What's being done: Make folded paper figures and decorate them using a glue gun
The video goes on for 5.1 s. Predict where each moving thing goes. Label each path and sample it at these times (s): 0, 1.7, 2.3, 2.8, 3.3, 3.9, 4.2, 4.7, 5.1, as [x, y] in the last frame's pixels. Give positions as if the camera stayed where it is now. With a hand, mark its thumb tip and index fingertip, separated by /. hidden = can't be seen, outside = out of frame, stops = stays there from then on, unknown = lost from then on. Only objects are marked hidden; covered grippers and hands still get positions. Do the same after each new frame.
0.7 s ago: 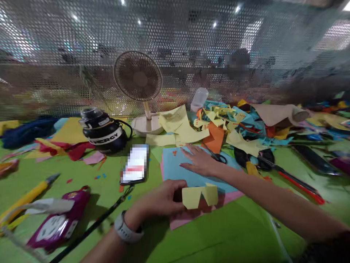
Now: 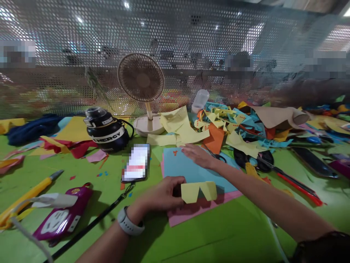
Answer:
yellow hot glue gun: [252, 170] [252, 170] [257, 177] [255, 177] [253, 169] stops
right hand: [180, 152]/[177, 148] [259, 177]/[251, 163] [247, 181]/[245, 165] [246, 183]/[247, 161] [205, 167]/[200, 151] [174, 162]/[175, 150] [176, 159]/[176, 147] [198, 145]/[188, 148] [190, 151]/[182, 151]

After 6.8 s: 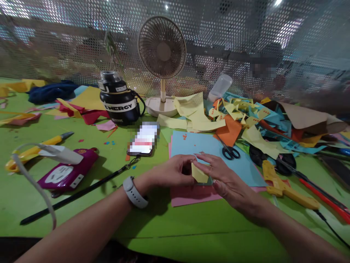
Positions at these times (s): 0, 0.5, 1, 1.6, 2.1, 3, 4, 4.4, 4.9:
folded yellow paper figure: [201, 172] [202, 172] [207, 171] [209, 173] [209, 173] [210, 172] [211, 173] [207, 175] [209, 177]
tiny orange paper cutout: hidden [196, 166] [199, 169] [201, 169] hidden hidden hidden [202, 170] [204, 172]
left hand: [194, 183]/[198, 175] [197, 182]/[200, 174] [200, 179]/[199, 174] [202, 181]/[202, 174] [202, 181]/[202, 174] [201, 182]/[202, 175] [199, 182]/[201, 176] [203, 187]/[202, 178] [207, 177]/[199, 179]
right hand: [210, 187]/[194, 161] [209, 183]/[196, 164] [204, 177]/[204, 164] [204, 176]/[203, 165] [205, 176]/[203, 164] [204, 174]/[203, 164] [207, 172]/[203, 163] [210, 164]/[206, 169] [210, 160]/[216, 175]

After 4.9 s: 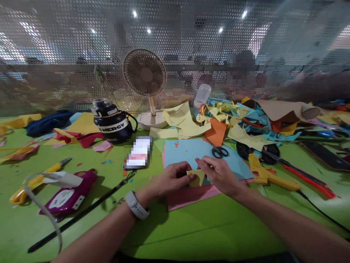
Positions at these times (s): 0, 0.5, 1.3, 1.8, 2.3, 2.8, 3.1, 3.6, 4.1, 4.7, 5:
tiny orange paper cutout: [193, 173] [194, 175] [194, 169] [195, 169] [196, 169] [197, 169] [197, 168] stops
left hand: [196, 176]/[190, 180] [200, 187]/[195, 179] [197, 176]/[193, 165] [199, 178]/[195, 164] [199, 176]/[195, 163] [198, 175]/[195, 163] [197, 174]/[195, 161] [198, 174]/[195, 161] [196, 172]/[193, 159] stops
right hand: [197, 161]/[205, 173] [195, 162]/[201, 172] [200, 158]/[199, 158] [194, 164]/[200, 172] [195, 162]/[201, 172] [195, 162]/[198, 172] [198, 157]/[201, 168] [196, 162]/[201, 172] [199, 162]/[197, 166] [204, 156]/[202, 161] [199, 159]/[200, 163]

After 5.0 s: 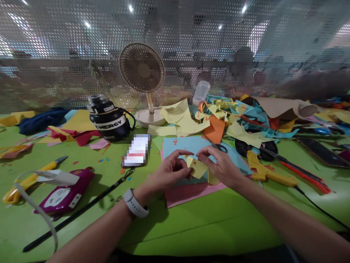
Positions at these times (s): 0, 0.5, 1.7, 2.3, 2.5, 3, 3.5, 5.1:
folded yellow paper figure: [200, 169] [199, 167] [196, 158] [194, 157] [193, 156] [193, 156] [193, 155] [184, 146]
yellow hot glue gun: [265, 172] [265, 172] [265, 172] [262, 168] [262, 166] [260, 167] hidden [208, 155]
tiny orange paper cutout: [195, 163] [196, 161] [187, 153] [185, 151] [184, 151] [184, 150] [183, 151] [179, 145]
left hand: [195, 169]/[192, 156] [196, 171]/[192, 154] [188, 157]/[181, 145] [187, 156]/[179, 144] [186, 155]/[179, 143] [186, 156]/[179, 143] [185, 154]/[178, 143] [181, 149]/[174, 139]
right hand: [198, 156]/[199, 160] [196, 156]/[202, 166] [272, 148]/[267, 141] [271, 176]/[261, 158] [276, 173]/[266, 159] [273, 174]/[258, 158] unknown

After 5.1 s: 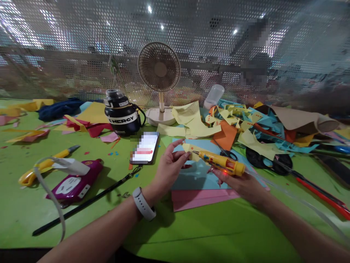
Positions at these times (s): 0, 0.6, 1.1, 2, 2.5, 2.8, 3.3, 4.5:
folded yellow paper figure: [196, 150] [199, 152] [198, 153] [187, 136] [187, 137] [186, 137] [187, 136] [198, 157]
yellow hot glue gun: [222, 163] [218, 170] [258, 155] [274, 178] [264, 172] [271, 179] stops
tiny orange paper cutout: [190, 148] [191, 149] [191, 149] [178, 135] [178, 134] [176, 136] [177, 136] [195, 152]
left hand: [193, 152]/[185, 141] [193, 153]/[185, 141] [192, 153]/[185, 140] [179, 143]/[169, 133] [178, 142]/[169, 133] [177, 142]/[169, 134] [176, 142]/[169, 134] [196, 157]/[189, 149]
right hand: [214, 171]/[210, 166] [216, 176]/[214, 173] [239, 162]/[230, 161] [275, 186]/[268, 168] [252, 172]/[242, 157] [192, 166]/[193, 151] [208, 143]/[197, 142] [209, 164]/[197, 152]

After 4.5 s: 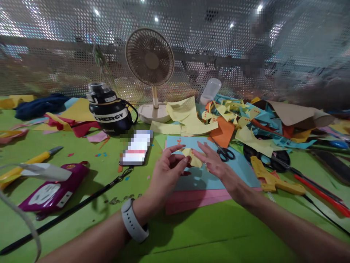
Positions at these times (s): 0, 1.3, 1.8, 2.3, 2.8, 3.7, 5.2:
folded yellow paper figure: [194, 157] [200, 161] [199, 161] [195, 163] [202, 159] [197, 153] [189, 146]
yellow hot glue gun: [270, 180] [270, 180] [270, 180] [270, 180] [270, 180] [268, 179] [219, 160]
tiny orange paper cutout: [190, 152] [197, 157] [196, 158] [191, 159] [198, 153] [189, 148] [185, 144]
tiny orange paper cutout: hidden hidden [196, 162] [192, 163] [197, 159] [188, 153] [185, 149]
left hand: [191, 157]/[184, 148] [196, 164]/[188, 148] [198, 166]/[187, 148] [196, 165]/[185, 142] [193, 156]/[189, 156] [190, 156]/[185, 156] [188, 151]/[186, 154]
right hand: [206, 165]/[192, 151] [203, 164]/[197, 148] [202, 166]/[196, 150] [202, 167]/[196, 149] [205, 159]/[200, 146] [283, 191]/[263, 170] [213, 171]/[208, 170]

